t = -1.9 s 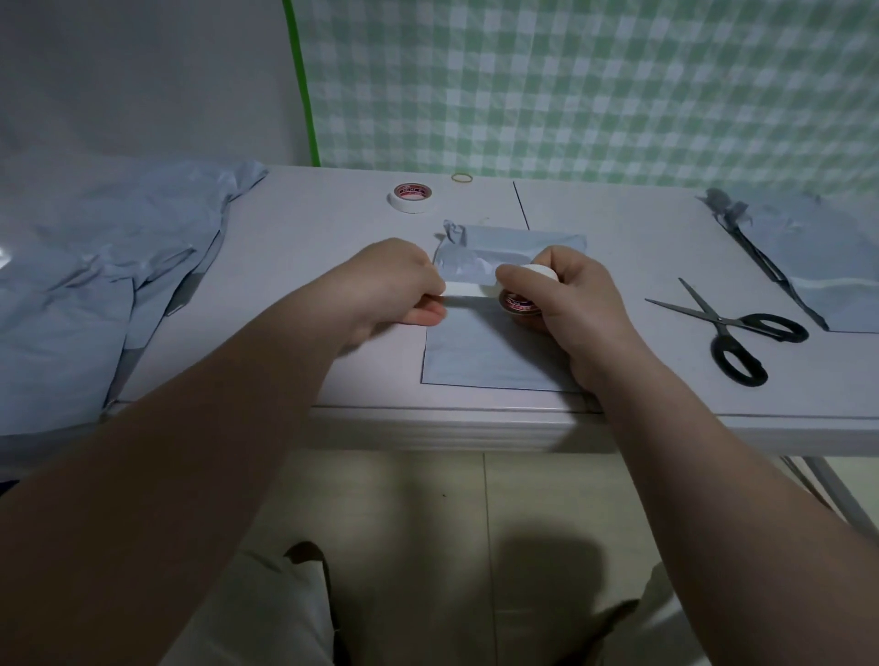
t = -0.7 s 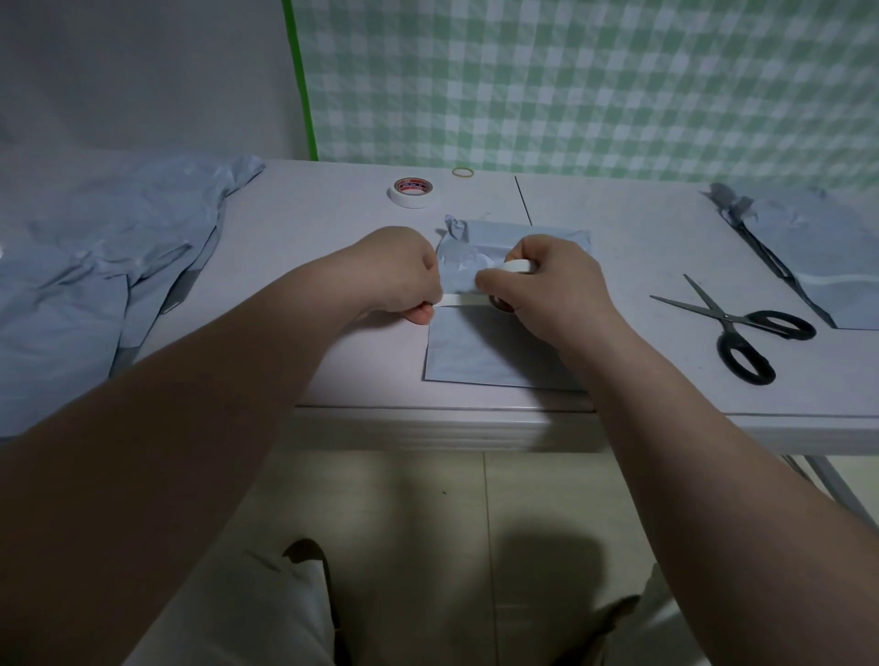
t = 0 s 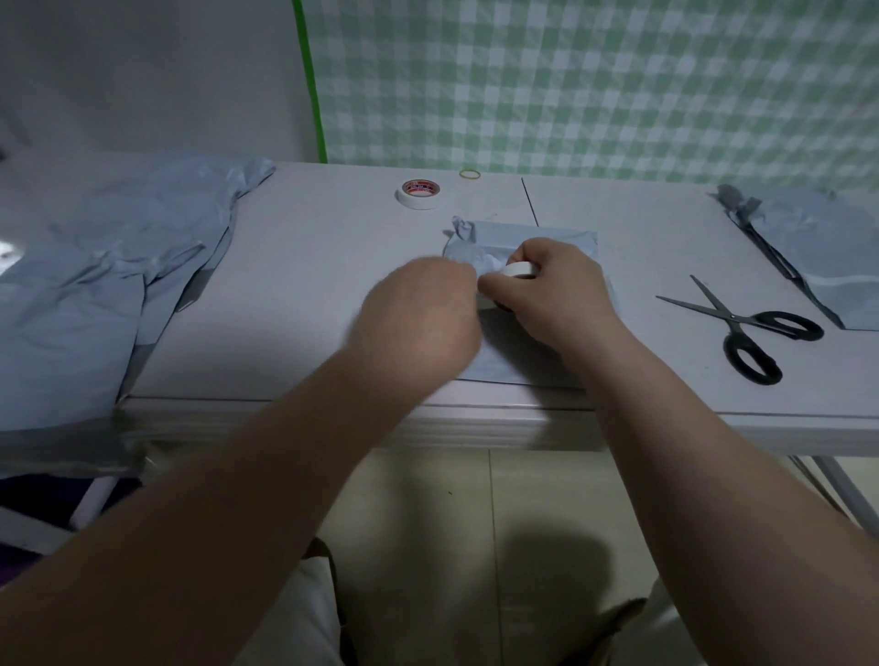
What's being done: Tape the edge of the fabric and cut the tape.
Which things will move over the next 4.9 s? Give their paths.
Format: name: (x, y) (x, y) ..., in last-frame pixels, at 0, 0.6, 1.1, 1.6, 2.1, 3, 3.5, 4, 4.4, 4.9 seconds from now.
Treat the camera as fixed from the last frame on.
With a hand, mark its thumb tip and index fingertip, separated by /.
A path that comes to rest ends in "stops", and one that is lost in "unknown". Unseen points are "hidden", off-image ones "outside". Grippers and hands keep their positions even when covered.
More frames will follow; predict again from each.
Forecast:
white tape roll: (515, 277) (519, 293) (513, 287) (537, 284) (538, 287) (534, 291) (535, 289) stops
left hand: (467, 292)/(468, 271) (499, 336)/(470, 283) (518, 341)/(479, 281) (520, 341)/(481, 281) (540, 348)/(483, 284) (505, 334)/(452, 285) (542, 338)/(506, 285) (542, 336)/(510, 290) (447, 293)/(460, 301) (541, 341)/(511, 311)
right hand: (484, 275)/(502, 281) (508, 301)/(526, 296) (521, 286)/(518, 279) (568, 276)/(544, 248) (568, 282)/(545, 243) (571, 290)/(527, 239) (568, 287)/(535, 230) (561, 286)/(543, 246) (562, 286)/(543, 257) (559, 286)/(543, 245)

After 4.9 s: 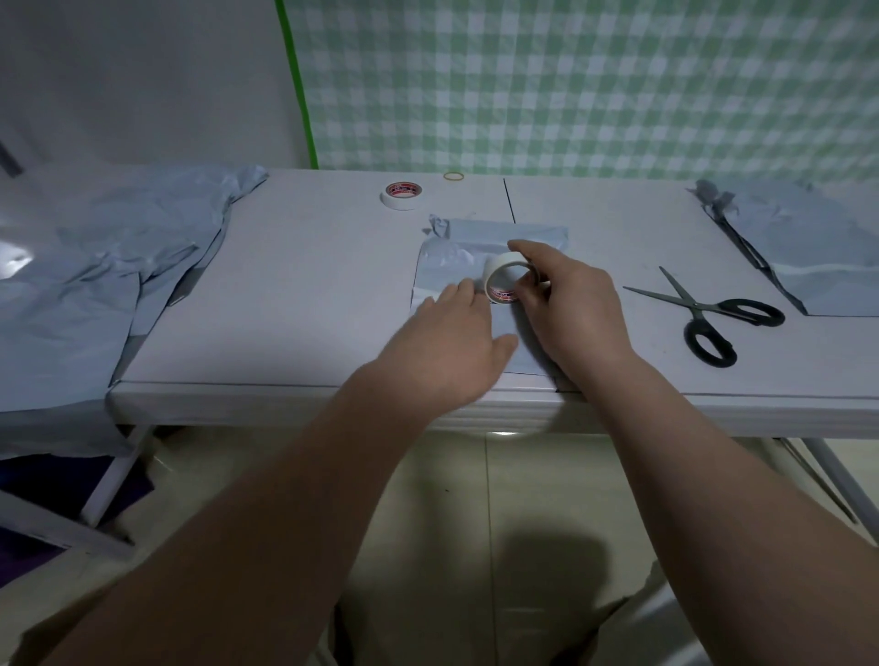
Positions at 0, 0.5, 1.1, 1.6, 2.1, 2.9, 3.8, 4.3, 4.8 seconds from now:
white tape roll: (508, 277) (528, 279) (535, 276) (530, 279) (528, 278) (533, 281) (552, 282) stops
left hand: (507, 328)/(481, 302) (506, 331)/(480, 280) (506, 330)/(484, 279) (508, 326)/(494, 280) (510, 324)/(492, 282) (532, 324)/(500, 273) (534, 321)/(520, 282) (538, 315)/(522, 282) (543, 326)/(520, 277)
right hand: (526, 277)/(511, 239) (566, 274)/(531, 229) (559, 263)/(547, 256) (561, 277)/(536, 245) (560, 279)/(533, 238) (570, 277)/(541, 235) (580, 273)/(561, 225) (579, 278)/(563, 230) (583, 304)/(585, 310)

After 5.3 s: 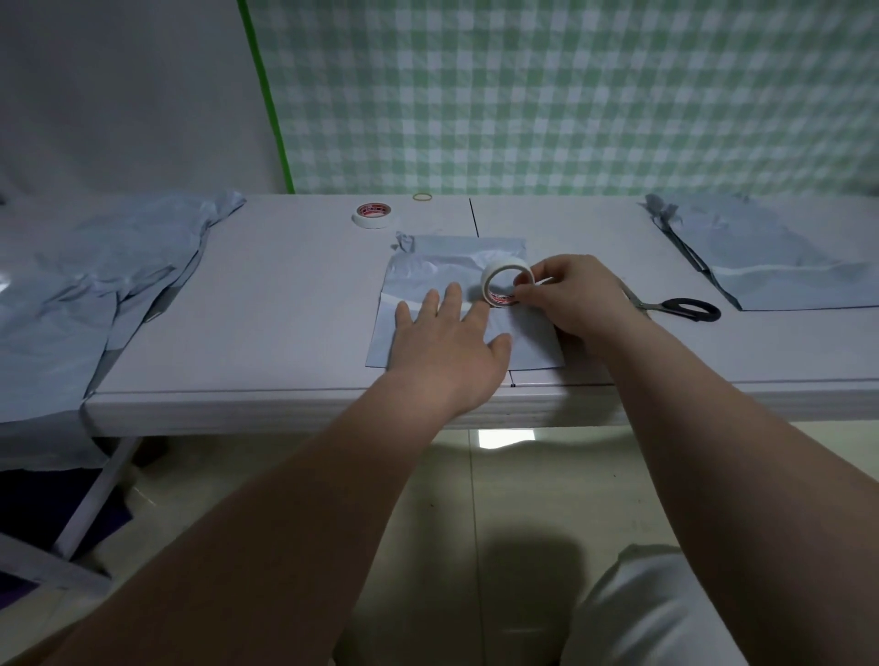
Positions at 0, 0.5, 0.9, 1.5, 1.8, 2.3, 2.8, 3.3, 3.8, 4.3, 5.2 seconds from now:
white tape roll: (507, 283) (527, 285) (539, 286) (533, 286) (535, 288) (552, 289) (555, 289) (566, 289) (565, 288) (561, 287) (521, 267)
left hand: (503, 328)/(481, 288) (508, 331)/(480, 289) (500, 323)/(476, 285) (505, 319)/(493, 277) (520, 328)/(509, 288) (526, 331)/(507, 288) (532, 330)/(526, 294) (536, 331)/(525, 291) (539, 330)/(534, 292) (523, 330)/(520, 302) (511, 275)/(513, 276)
right hand: (506, 283)/(514, 286) (565, 276)/(561, 273) (573, 279)/(556, 268) (566, 277)/(539, 236) (553, 278)/(546, 232) (586, 293)/(560, 235) (575, 277)/(572, 231) (600, 288)/(574, 239) (594, 281)/(580, 239) (586, 285)/(581, 236) (674, 319)/(667, 318)

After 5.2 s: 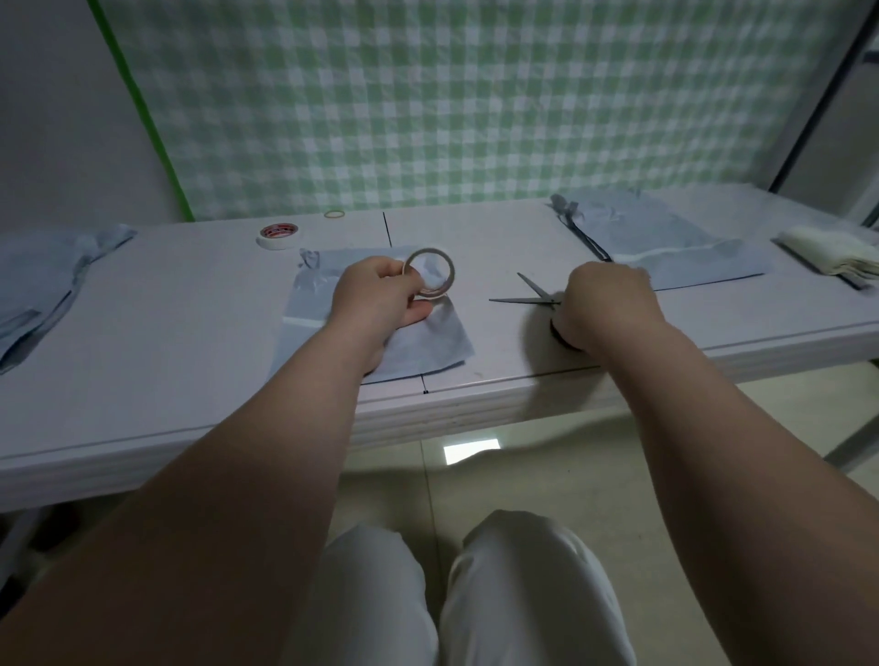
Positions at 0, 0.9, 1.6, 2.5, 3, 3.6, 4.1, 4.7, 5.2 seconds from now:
white tape roll: (429, 272) (454, 286) (474, 279) (419, 272) stops
black-handled scissors: (551, 302) (462, 287) hidden (509, 316) (495, 294) (490, 322) (472, 317) (457, 329) (451, 324)
left hand: (420, 281)/(421, 282) (429, 294)/(433, 288) (433, 307)/(446, 314) (399, 279)/(411, 275) (398, 279)/(407, 275) (403, 274)/(409, 273) (400, 275)/(410, 277) (399, 275)/(409, 283) (399, 276)/(410, 284)
right hand: (580, 307)/(575, 307) (459, 285)/(465, 258) (501, 266)/(501, 262) (531, 327)/(548, 309) (485, 281)/(495, 322) (492, 296)/(492, 352) (478, 291)/(473, 343) (462, 304)/(474, 342) (459, 299)/(470, 339)

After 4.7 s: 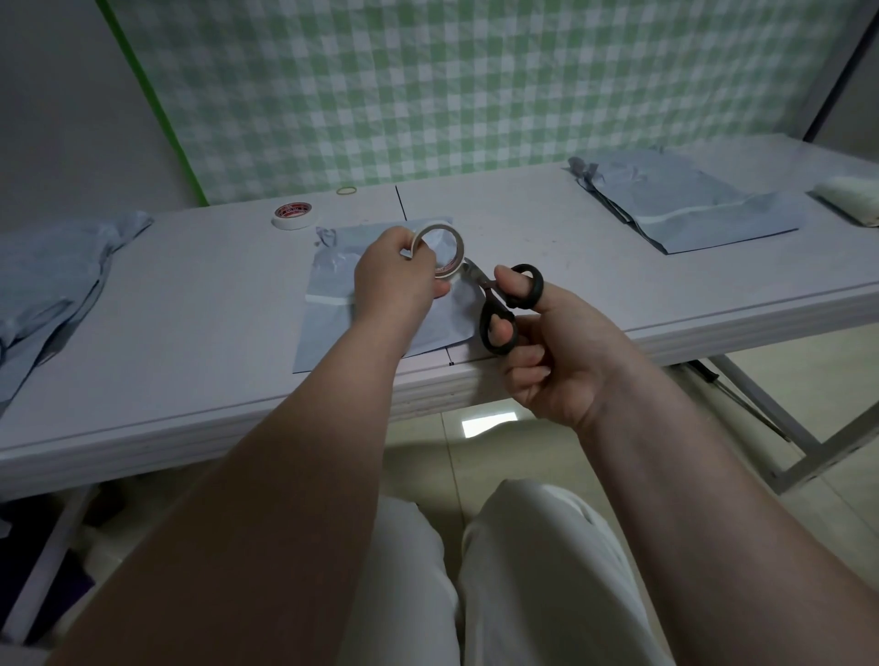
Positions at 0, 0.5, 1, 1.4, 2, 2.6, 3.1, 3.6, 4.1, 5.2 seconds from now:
white tape roll: (437, 250) (436, 249) (418, 254) (294, 246) hidden hidden (235, 320) stops
black-handled scissors: (494, 291) (492, 285) (533, 265) (523, 283) (524, 273) stops
gray-blue bag: (352, 288) (352, 288) (352, 288) (352, 288) (352, 288) (362, 291) (361, 281) (402, 169) (710, 71) (752, 191)
left hand: (418, 248)/(428, 256) (417, 249)/(429, 257) (410, 258)/(417, 246) (268, 259)/(275, 247) (252, 286)/(264, 282) (295, 285)/(298, 290) (311, 288)/(317, 287) (349, 203)/(353, 191) (586, 151)/(600, 120) (663, 241)/(660, 226)
right hand: (485, 274)/(500, 312) (481, 268)/(495, 308) (521, 277)/(548, 308) (548, 282)/(560, 282) (477, 266)/(492, 274) (493, 269)/(492, 271) (475, 259)/(478, 266) (489, 181)/(491, 181) (706, 127)/(717, 117) (774, 200)/(770, 195)

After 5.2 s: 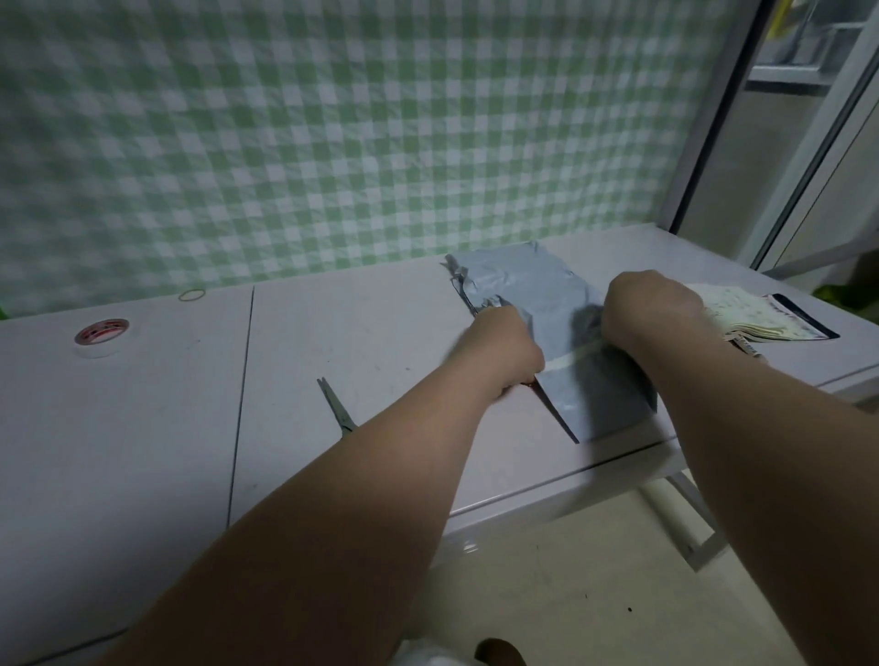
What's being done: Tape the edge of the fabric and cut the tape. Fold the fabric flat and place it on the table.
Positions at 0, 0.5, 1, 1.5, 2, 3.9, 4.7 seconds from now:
gray-blue bag: (577, 354) (573, 361) (561, 374) outside stops
gray-blue bag: outside outside outside outside outside (180, 502) (188, 482)
left hand: (526, 363)/(523, 346) (524, 327)/(513, 295) (553, 370)/(511, 327) (220, 351)/(254, 332) outside (184, 378)/(188, 381) (158, 568)/(177, 477)
right hand: (631, 317)/(630, 308) (588, 297)/(595, 290) (569, 309)/(603, 313) (355, 293)/(353, 312) outside (186, 323)/(196, 344) (156, 536)/(177, 481)

